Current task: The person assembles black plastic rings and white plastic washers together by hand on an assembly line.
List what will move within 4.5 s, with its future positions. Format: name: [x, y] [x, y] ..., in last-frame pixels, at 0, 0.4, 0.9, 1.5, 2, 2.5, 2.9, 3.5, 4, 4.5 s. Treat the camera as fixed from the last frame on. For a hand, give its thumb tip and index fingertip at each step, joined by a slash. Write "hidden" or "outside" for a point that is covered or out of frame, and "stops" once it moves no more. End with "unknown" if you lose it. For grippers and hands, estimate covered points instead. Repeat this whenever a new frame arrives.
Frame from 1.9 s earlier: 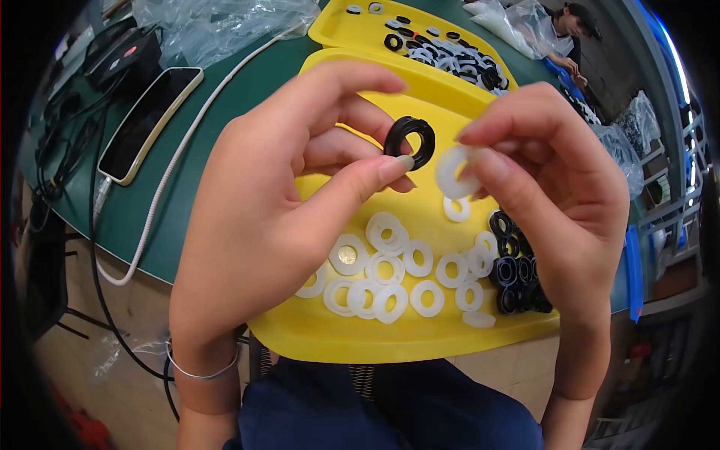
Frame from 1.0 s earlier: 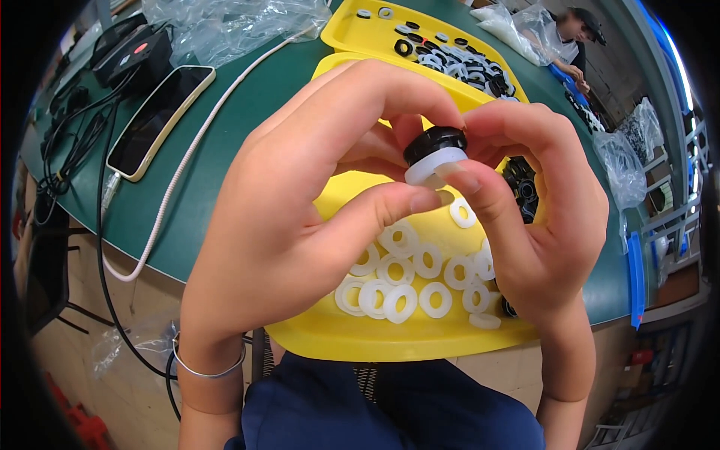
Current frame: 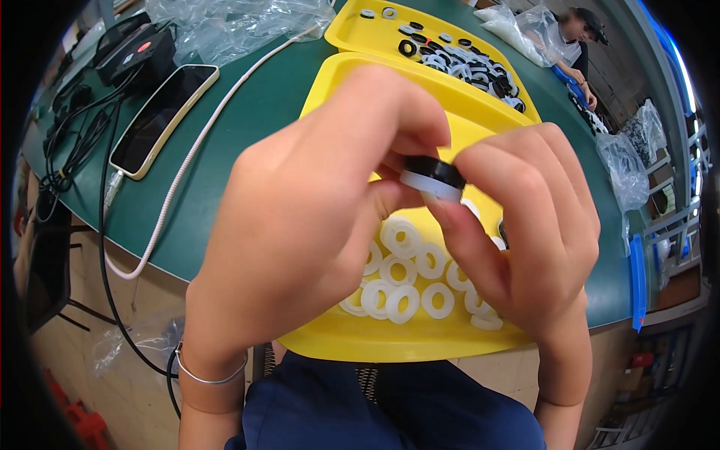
black plastic ring: [434, 170] [448, 160] hidden hidden hidden hidden hidden hidden hidden hidden
white plastic washer: [431, 186] [448, 178] hidden hidden hidden hidden hidden hidden hidden hidden
black plastic ring: hidden hidden hidden hidden [518, 188] [475, 129] [463, 162] [442, 177] [482, 138] hidden
white plastic washer: [401, 238] [401, 238] [401, 238] [401, 238] [408, 181] [401, 118] [439, 151] [434, 165] [480, 122] hidden
left hand: [380, 180]/[420, 114] [384, 178]/[428, 137] [386, 167]/[401, 129] [388, 250]/[394, 217] [411, 210]/[401, 190] [398, 149]/[401, 89] [419, 194]/[427, 112] [406, 205]/[409, 128] [395, 187]/[406, 145] [397, 234]/[391, 210]
right hand: [443, 186]/[461, 160] [454, 189]/[474, 164] [513, 95]/[528, 122] [511, 43]/[518, 49] [516, 184]/[528, 178] [477, 167]/[484, 79] [464, 156]/[482, 139] [445, 186]/[451, 146] [482, 146]/[489, 116] [534, 51]/[517, 57]

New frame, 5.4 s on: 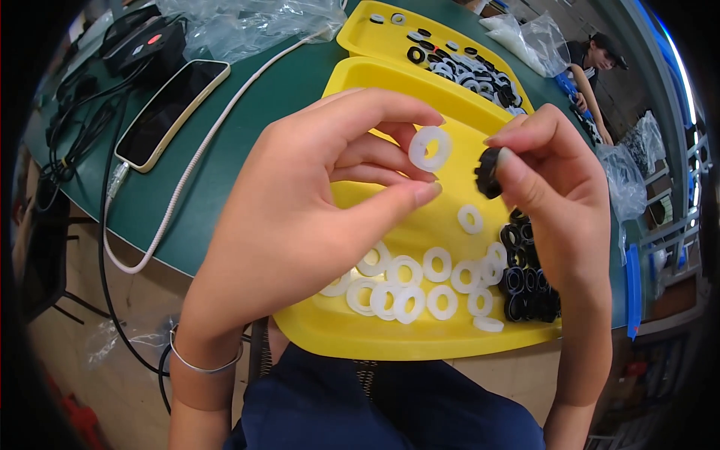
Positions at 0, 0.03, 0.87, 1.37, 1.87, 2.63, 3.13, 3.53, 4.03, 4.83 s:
black plastic ring: [489, 172] [483, 175] [453, 179] [452, 182] hidden hidden hidden hidden hidden hidden
white plastic washer: [430, 148] [433, 148] [448, 164] [446, 167] hidden hidden hidden hidden hidden hidden
black plastic ring: hidden hidden hidden hidden hidden [529, 136] [471, 172] [441, 170] [445, 195] [459, 219]
white plastic washer: [404, 272] [404, 272] [404, 272] [404, 272] [412, 273] [436, 219] [446, 155] [443, 150] [451, 180] [465, 208]
left hand: [418, 192]/[427, 123] [419, 194]/[426, 121] [416, 205]/[442, 141] [418, 205]/[431, 134] [390, 258]/[387, 238] [417, 230]/[419, 208] [411, 178]/[437, 123] [414, 200]/[430, 129] [413, 204]/[422, 153] [409, 234]/[423, 199]
right hand: [505, 162]/[508, 149] [495, 168]/[502, 151] [448, 195]/[465, 157] [463, 166]/[465, 161] [542, 79]/[532, 74] [536, 137]/[529, 131] [485, 171]/[493, 146] [464, 184]/[486, 146] [452, 203]/[473, 172] [459, 210]/[470, 186]

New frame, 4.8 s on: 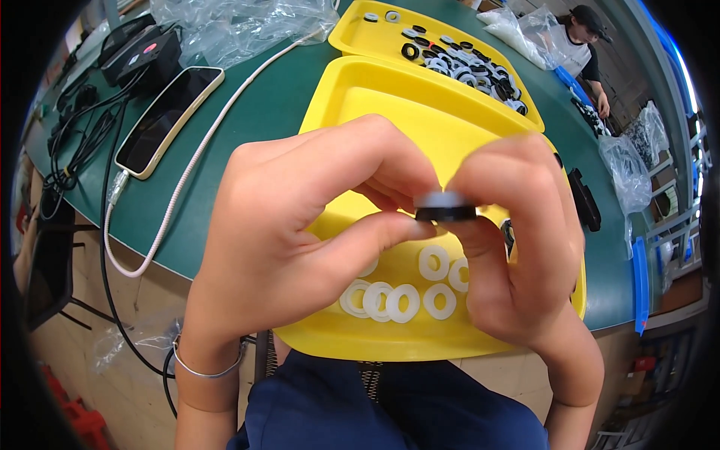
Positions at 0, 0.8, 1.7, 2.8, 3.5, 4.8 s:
black plastic ring: hidden hidden [490, 149] [454, 167] [436, 195] [489, 107]
white plastic washer: [368, 264] hidden [421, 166] [416, 153] [430, 176] [483, 97]
left hand: [397, 230]/[407, 194] [387, 243]/[355, 239] [396, 206]/[421, 153] [388, 183]/[390, 131] [405, 238]/[423, 167] [384, 195]/[412, 148]
right hand: [446, 204]/[452, 178] [526, 54]/[516, 46] [482, 150]/[479, 130] [465, 166]/[460, 133] [433, 213]/[454, 149] [500, 110]/[488, 89]

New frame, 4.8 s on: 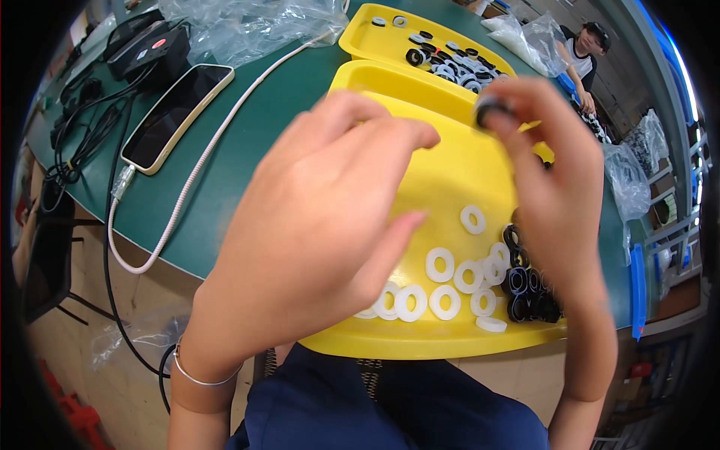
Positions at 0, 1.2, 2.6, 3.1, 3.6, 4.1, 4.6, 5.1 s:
black plastic ring: hidden [471, 143] [431, 189] [422, 206] [456, 186] [530, 89] hidden hidden
white plastic washer: [411, 303] [427, 171] [427, 173] [420, 195] [457, 172] hidden hidden hidden
white plastic washer: [388, 300] [388, 300] [388, 300] [388, 300] [388, 300] [383, 296] [415, 239] [427, 201]
left hand: [389, 198]/[419, 153] [399, 214]/[411, 183] [405, 218]/[408, 166] [391, 220]/[402, 184] [402, 203]/[401, 166] [374, 301]/[368, 272] [397, 249]/[391, 234] [393, 208]/[401, 195]
right hand: [504, 117]/[493, 96] [475, 154]/[456, 126] [449, 197]/[462, 152] [443, 214]/[449, 177] [457, 212]/[457, 193] [531, 92]/[512, 91] [517, 146]/[516, 139] [483, 169]/[479, 155]

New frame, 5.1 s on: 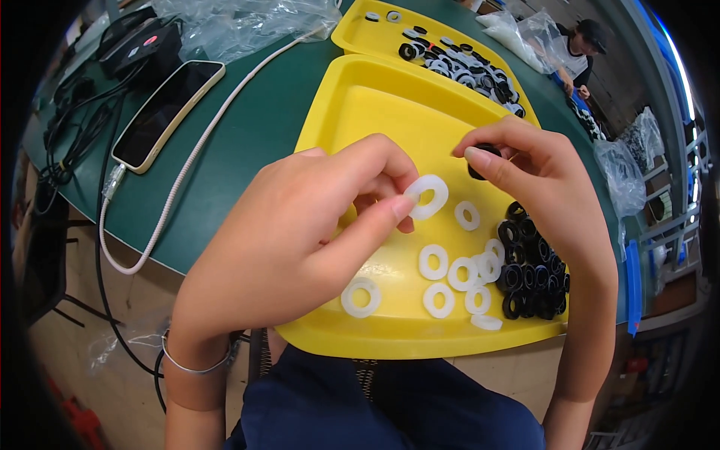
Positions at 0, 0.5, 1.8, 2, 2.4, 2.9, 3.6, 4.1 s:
black plastic ring: [483, 161] [480, 178] [425, 212] [423, 230] [413, 211] [412, 201] [437, 194] [429, 191]
white plastic washer: [425, 197] [413, 177] [422, 198] [421, 221] [409, 201] [395, 196] [424, 210] [426, 208]
left hand: [390, 204]/[397, 191] [383, 185]/[397, 166] [383, 230]/[404, 189] [371, 238]/[397, 205] [376, 235]/[393, 176] [395, 234]/[393, 138] [400, 234]/[415, 161] [390, 227]/[405, 175]
right hand: [478, 165]/[474, 151] [451, 191]/[445, 163] [424, 216]/[453, 185] [426, 222]/[452, 196] [414, 213]/[429, 180] [406, 210]/[406, 174] [447, 161]/[425, 166] [473, 148]/[435, 161]

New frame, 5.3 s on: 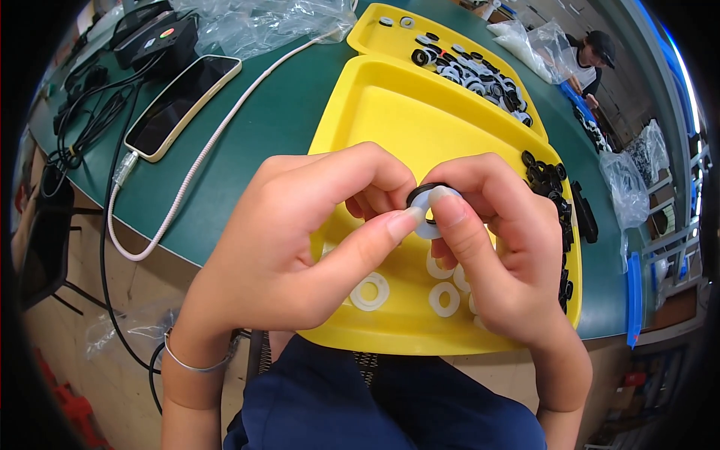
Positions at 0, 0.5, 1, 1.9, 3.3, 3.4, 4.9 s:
black plastic ring: [433, 193] [422, 102] [407, 30] stops
white plastic washer: [429, 214] [424, 109] [413, 28] stops
black plastic ring: hidden hidden [546, 179] [524, 164] [495, 198] [492, 201] hidden
white plastic washer: [369, 291] [375, 284] [395, 263] [477, 161] [501, 188] [498, 189] hidden
left hand: [397, 226]/[400, 205] [372, 274]/[374, 262] [379, 275]/[384, 259] [470, 181]/[475, 141] [482, 225]/[503, 181] [478, 222]/[496, 182] [430, 271]/[435, 256]
right hand: [444, 203]/[426, 195] [548, 81]/[541, 57] [551, 179]/[556, 173] [545, 154]/[512, 135] [478, 212]/[512, 176] [477, 213]/[512, 180] [553, 139]/[548, 130]

